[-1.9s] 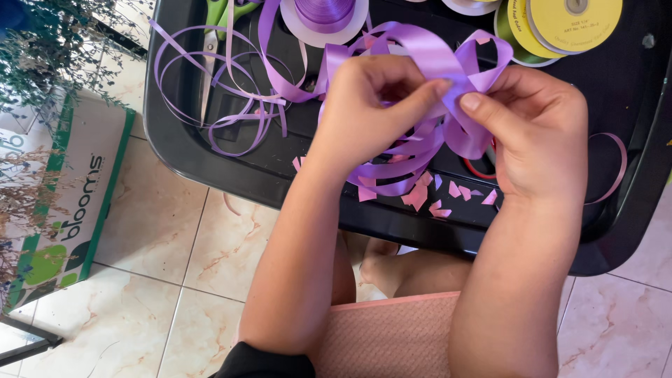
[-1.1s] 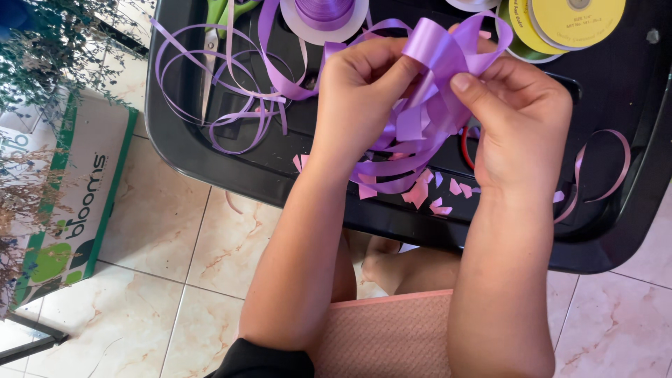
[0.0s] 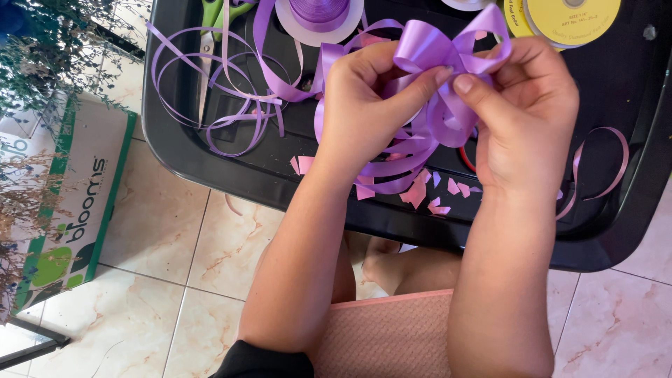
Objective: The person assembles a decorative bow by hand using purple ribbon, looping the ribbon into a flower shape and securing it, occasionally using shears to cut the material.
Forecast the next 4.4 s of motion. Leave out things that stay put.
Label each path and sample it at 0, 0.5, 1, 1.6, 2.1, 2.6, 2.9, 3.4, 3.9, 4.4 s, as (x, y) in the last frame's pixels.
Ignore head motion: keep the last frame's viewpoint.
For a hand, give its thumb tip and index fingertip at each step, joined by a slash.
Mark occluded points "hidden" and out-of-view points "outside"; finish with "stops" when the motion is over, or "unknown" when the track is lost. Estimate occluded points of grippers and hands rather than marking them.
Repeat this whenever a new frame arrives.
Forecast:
purple satin ribbon bow: (452, 69) (440, 102) (413, 46) (461, 53) (444, 106) (455, 116) (454, 117) (444, 143) (477, 107) (447, 81)
left hand: (445, 71)/(432, 83) (437, 98)/(386, 112) (398, 49)/(386, 77) (450, 71)/(443, 80) (434, 106)/(414, 117) (447, 108)/(409, 136) (445, 109)/(396, 131) (429, 145)/(397, 146) (378, 79)/(430, 40) (404, 48)/(413, 56)
right hand: (456, 81)/(494, 62) (454, 100)/(485, 59) (511, 94)/(552, 68) (459, 64)/(505, 70) (560, 67)/(533, 35) (449, 129)/(469, 110) (449, 129)/(467, 112) (445, 157)/(440, 132) (497, 113)/(506, 90) (461, 89)/(464, 76)

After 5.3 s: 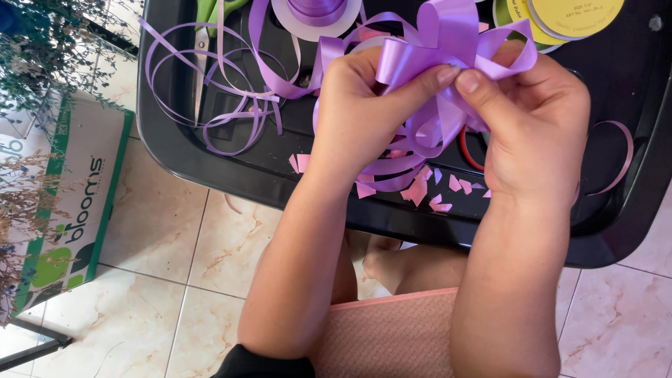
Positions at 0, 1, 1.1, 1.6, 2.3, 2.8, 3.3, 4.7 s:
purple satin ribbon bow: (452, 65) (447, 99) (443, 101) (365, 59) (322, 26) (263, 51) (181, 76) (408, 143)
red and gray handled scissors: (471, 136) (471, 136) (471, 136) (471, 136) (474, 114) (479, 85) (478, 75) (476, 65)
left hand: (453, 71)/(435, 84) (436, 106)/(421, 89) (442, 109)/(415, 115) (355, 62)/(358, 54) (313, 26)/(304, 44) (256, 60)/(240, 48) (162, 69)/(171, 47) (403, 140)/(393, 141)
right hand: (461, 74)/(478, 57) (456, 101)/(517, 40) (451, 108)/(504, 43) (491, 130)/(521, 107) (549, 180)/(434, 134) (525, 108)/(437, 100) (540, 80)/(438, 97) (427, 136)/(431, 107)

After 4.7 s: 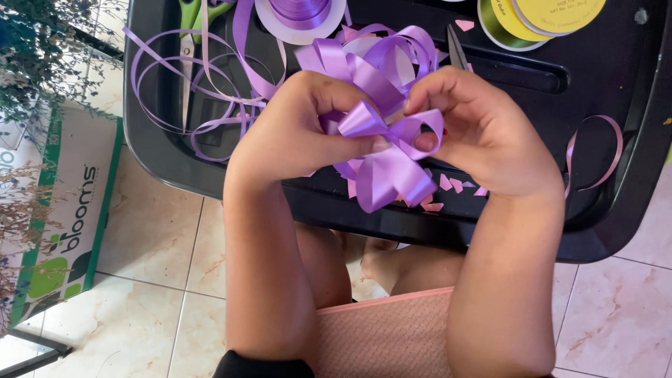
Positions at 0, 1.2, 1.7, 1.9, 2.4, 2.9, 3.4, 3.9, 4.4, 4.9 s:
purple satin ribbon bow: (391, 147) (394, 141) (393, 136) (390, 131) (388, 119) (379, 94) (385, 81) (343, 40) (420, 112) (432, 112)
left hand: (385, 144)/(375, 146) (376, 141)/(349, 143) (377, 136)/(347, 137) (373, 131)/(339, 134) (379, 125)/(315, 115) (361, 99)/(329, 103) (359, 97)/(329, 99) (332, 32)/(337, 34) (416, 106)/(423, 104) (404, 122)/(426, 112)
right hand: (410, 139)/(412, 110) (434, 131)/(445, 128) (439, 124)/(448, 125) (438, 125)/(445, 122) (438, 109)/(419, 114) (413, 103)/(415, 109) (442, 74)/(442, 87) (409, 105)/(420, 110) (506, 83)/(477, 103) (492, 70)/(482, 81)

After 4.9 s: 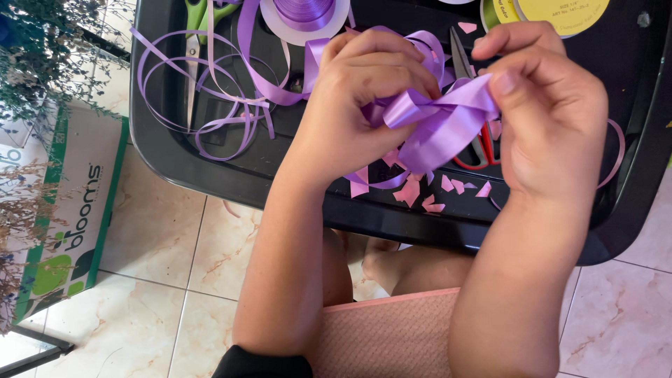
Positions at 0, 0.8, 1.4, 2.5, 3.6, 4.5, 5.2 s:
purple satin ribbon bow: (436, 111) (424, 93) (395, 69) (386, 37) (443, 77) (370, 38) (377, 46)
left hand: (408, 120)/(430, 111) (405, 115)/(390, 108) (383, 83)/(357, 92) (381, 50)/(376, 39) (436, 80)/(433, 77) (361, 35)/(355, 51) (372, 46)/(368, 54)
right hand: (496, 70)/(485, 81) (444, 98)/(439, 92) (424, 152)/(409, 67) (409, 120)/(390, 56) (434, 86)/(494, 21) (381, 111)/(389, 102) (397, 84)/(394, 74)

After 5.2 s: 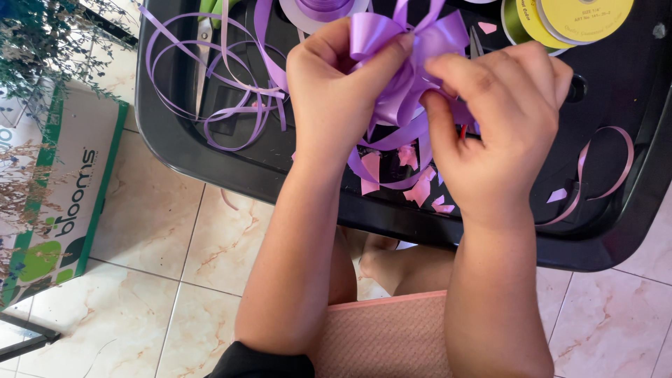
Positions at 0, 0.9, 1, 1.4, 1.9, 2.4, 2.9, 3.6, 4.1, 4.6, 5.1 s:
purple satin ribbon bow: (412, 38) (462, 45) (468, 49) (457, 42) (390, 18) (446, 47) (455, 60) (444, 42) (445, 140) (435, 135) (445, 123)
left hand: (405, 38)/(399, 46) (454, 60)/(444, 41) (461, 65)/(452, 45) (451, 56)/(443, 37) (387, 22)/(377, 11) (425, 65)/(441, 45) (451, 78)/(443, 64) (434, 58)/(435, 45) (431, 140)/(401, 137) (413, 134)/(409, 138) (442, 126)/(431, 128)
right hand: (430, 79)/(427, 68) (458, 65)/(460, 68) (462, 67)/(468, 64) (462, 73)/(465, 63) (459, 93)/(473, 77) (448, 64)/(481, 53) (452, 74)/(469, 77) (420, 77)/(462, 68) (452, 145)/(452, 126) (451, 148)/(446, 125) (435, 132)/(433, 96)

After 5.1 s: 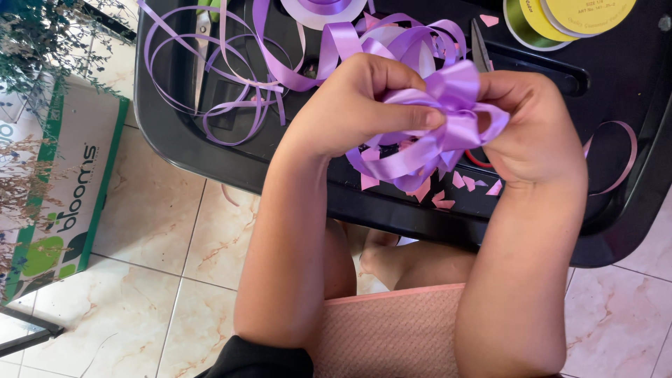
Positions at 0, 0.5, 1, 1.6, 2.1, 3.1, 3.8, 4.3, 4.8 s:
purple satin ribbon bow: (446, 118) (484, 73) (462, 80) (468, 59) (461, 54) (463, 51) (444, 51) (427, 42) (432, 53)
left hand: (443, 121)/(432, 123) (471, 98)/(448, 99) (454, 100)/(452, 93) (451, 71)/(442, 88) (440, 75)/(430, 86) (450, 75)/(413, 92) (441, 64)/(414, 71) (441, 56)/(371, 96) (441, 63)/(433, 78)
right hand: (436, 127)/(434, 90) (479, 79)/(492, 68) (461, 85)/(475, 62) (478, 63)/(477, 60) (457, 59)/(462, 44) (468, 60)/(476, 63) (467, 90)/(452, 67) (491, 67)/(481, 65) (506, 54)/(477, 55)

